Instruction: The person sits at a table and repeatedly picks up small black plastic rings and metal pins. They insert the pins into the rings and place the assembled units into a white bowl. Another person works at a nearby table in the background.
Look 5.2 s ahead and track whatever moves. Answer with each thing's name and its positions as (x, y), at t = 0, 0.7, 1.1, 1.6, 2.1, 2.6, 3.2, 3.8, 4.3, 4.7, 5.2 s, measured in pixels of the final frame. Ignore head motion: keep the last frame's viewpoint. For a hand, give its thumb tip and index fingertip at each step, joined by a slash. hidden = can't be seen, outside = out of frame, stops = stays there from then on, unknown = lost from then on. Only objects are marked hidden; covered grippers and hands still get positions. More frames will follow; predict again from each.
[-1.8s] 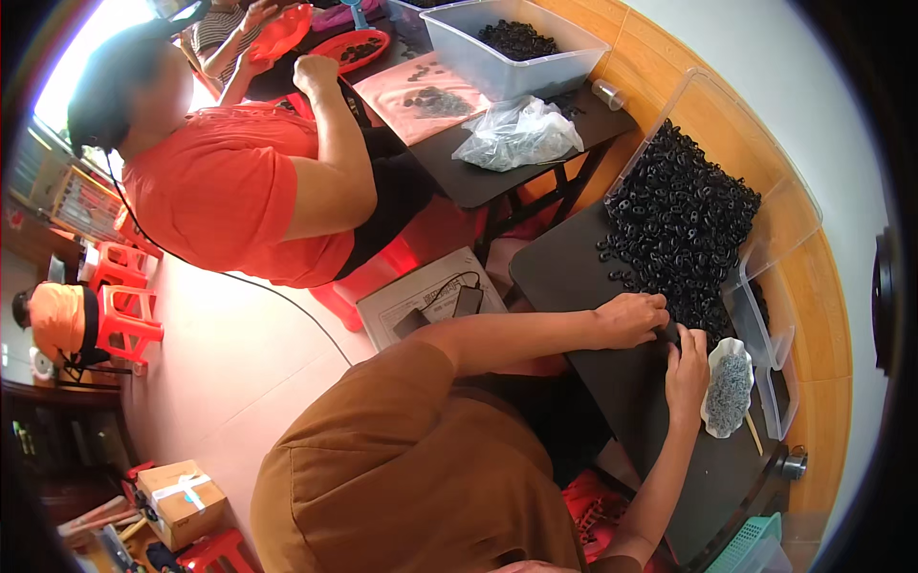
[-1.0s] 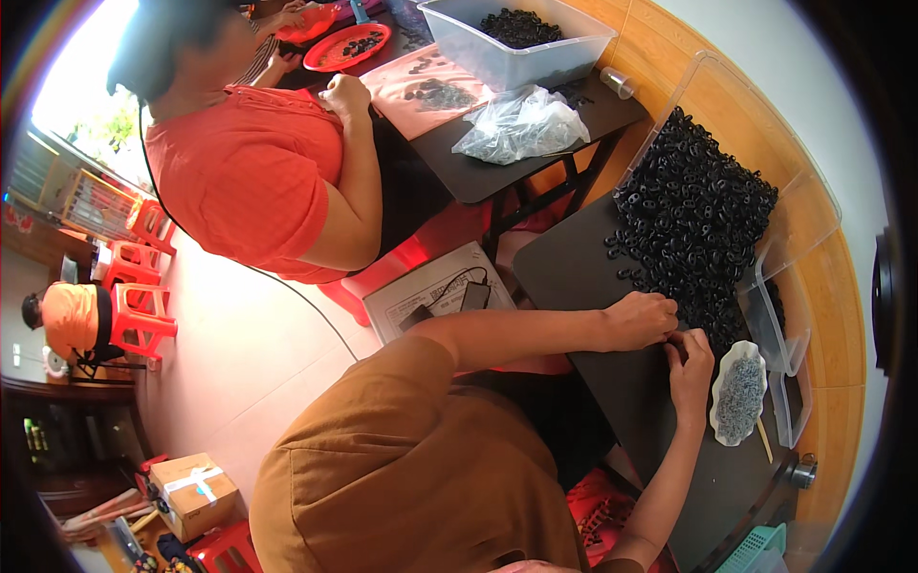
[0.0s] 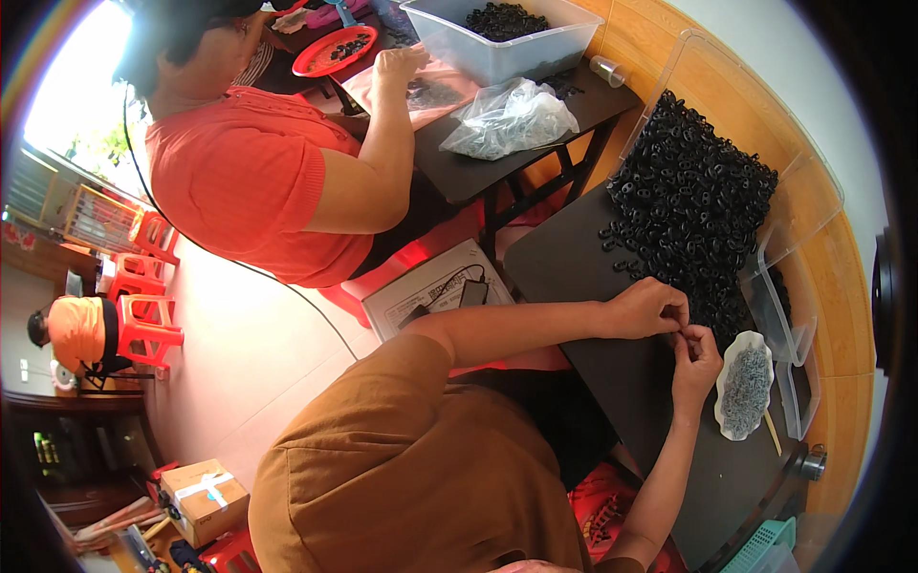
black oval plastic shell: hidden hidden hidden hidden hidden hidden (623, 260) (673, 292) (689, 310) (688, 309) (687, 321)
left hand: (674, 327)/(677, 323) (682, 324)/(680, 321) (680, 327)/(681, 322) (678, 324)/(681, 322) (678, 324)/(680, 321) (671, 325)/(676, 322) (618, 263)/(623, 252) (666, 294)/(675, 285) (682, 312)/(692, 305) (684, 307)/(688, 300) (678, 321)/(684, 314)

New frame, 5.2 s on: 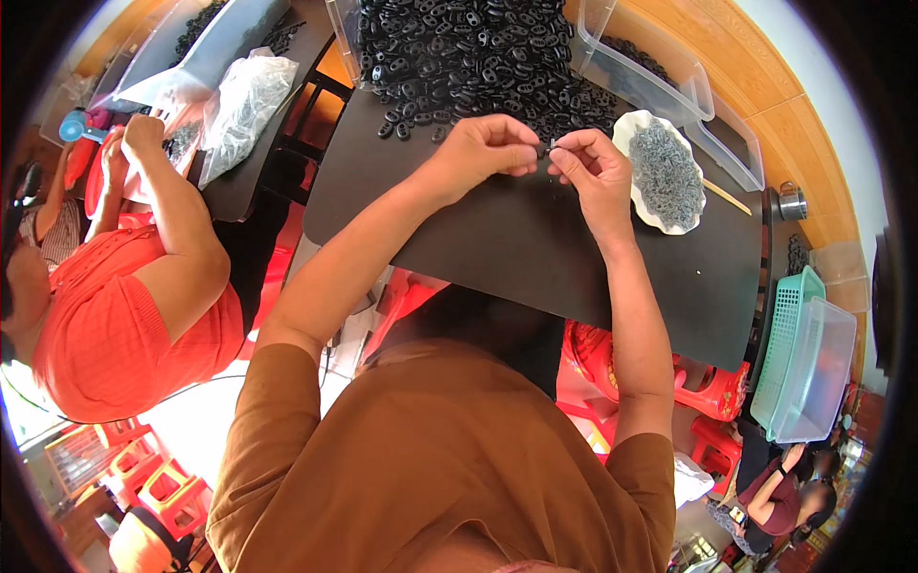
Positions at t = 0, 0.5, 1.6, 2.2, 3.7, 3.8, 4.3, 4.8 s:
small black plastic ring insert: (552, 146) (539, 151) (531, 155) (530, 163) (531, 167) (531, 165) (646, 29) hidden
black oval plastic shell: (541, 149) (535, 141) (527, 153) (527, 163) (529, 167) (530, 165) (646, 29) hidden
left hand: (530, 155)/(533, 144) (522, 135)/(522, 126) (518, 157)/(522, 146) (519, 162)/(524, 154) (521, 166)/(522, 163) (521, 165)/(524, 160) (528, 169)/(529, 162) (527, 172)/(534, 165)
right hand: (553, 152)/(558, 147) (540, 159)/(545, 154) (529, 163)/(539, 150) (534, 171)/(538, 160) (535, 171)/(539, 168) (535, 174)/(540, 168) (650, 39)/(648, 34) (567, 208)/(564, 188)

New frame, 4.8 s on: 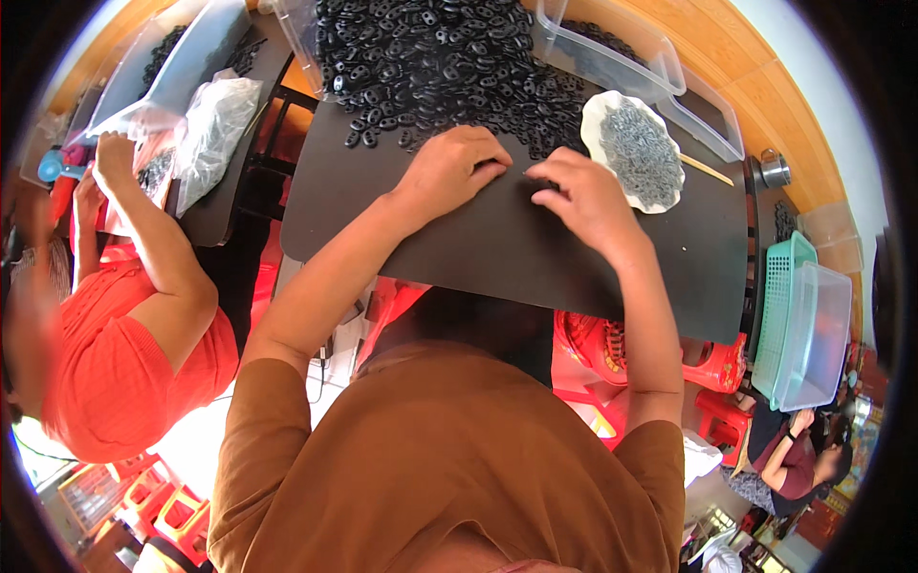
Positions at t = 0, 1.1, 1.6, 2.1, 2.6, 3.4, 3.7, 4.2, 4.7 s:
small black plastic ring insert: hidden hidden (527, 173) (541, 137) (540, 140) stops
small metal spring pin: hidden hidden (603, 118) (534, 134) (537, 135) stops
left hand: (498, 165)/(504, 158) (608, 150)/(614, 148) (592, 118)/(598, 118) (529, 139)/(533, 129) stops
right hand: (541, 198)/(537, 178) (524, 196)/(524, 186) (534, 180)/(536, 170) (553, 133)/(550, 130) (548, 137)/(545, 129) stops

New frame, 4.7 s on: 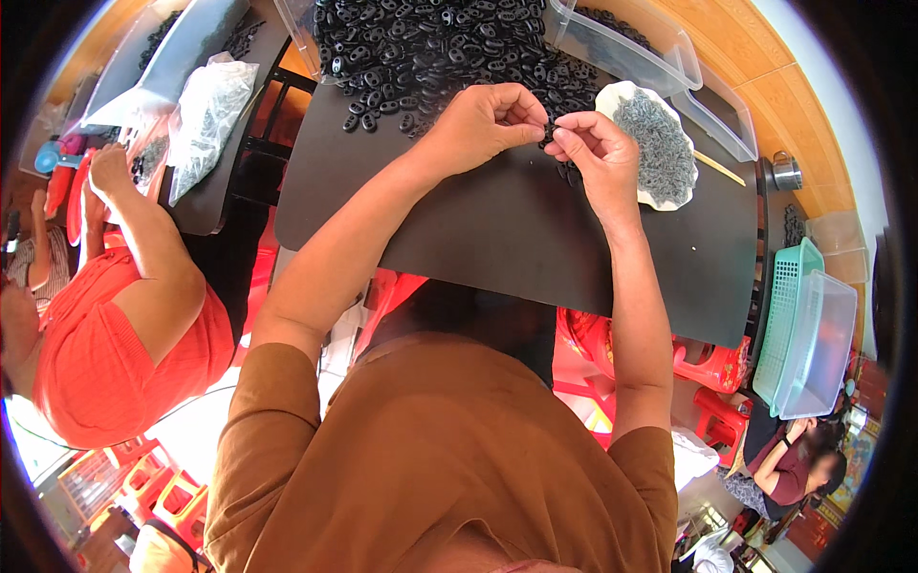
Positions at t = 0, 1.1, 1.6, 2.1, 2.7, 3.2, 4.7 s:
small black plastic ring insert: (549, 133) (549, 135) (550, 134) (552, 134) (544, 136) (550, 135) (531, 141)
small metal spring pin: (548, 129) (548, 131) (549, 130) (549, 131) (544, 133) (550, 132) (523, 140)
left hand: (538, 133)/(539, 123) (537, 135)/(538, 127) (541, 135)/(542, 124) (541, 134)/(541, 123) (540, 140)/(538, 130) (542, 136)/(543, 130) (501, 132)/(507, 120)
right hand: (558, 131)/(554, 123) (557, 131)/(553, 126) (557, 131)/(554, 125) (560, 130)/(558, 124) (547, 138)/(546, 135) (555, 133)/(552, 127) (537, 141)/(537, 136)

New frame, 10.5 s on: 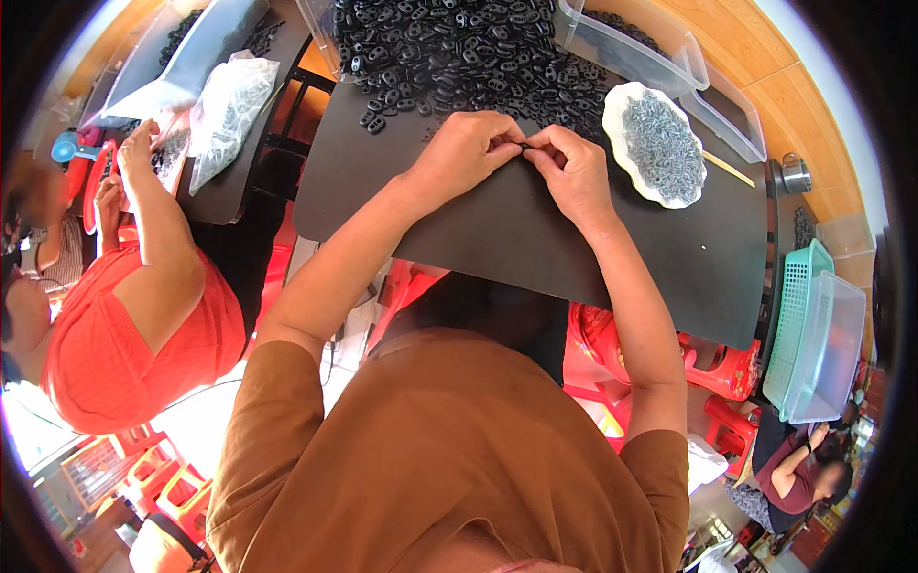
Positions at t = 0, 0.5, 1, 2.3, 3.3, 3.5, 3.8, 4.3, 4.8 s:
left hand: (514, 148)/(519, 139) (517, 148)/(519, 142) (520, 147)/(519, 142) (549, 182)/(566, 149) (637, 572)/(656, 564) (642, 520)/(655, 502) (548, 177)/(560, 164) (555, 125)/(561, 110) (560, 115)/(559, 110)
right hand: (529, 153)/(534, 147) (532, 151)/(539, 147) (537, 151)/(541, 148) (626, 125)/(626, 112) (642, 111)/(650, 116) (637, 117)/(649, 118) (635, 116)/(637, 112) (637, 118)/(641, 117) (638, 121)/(639, 119)

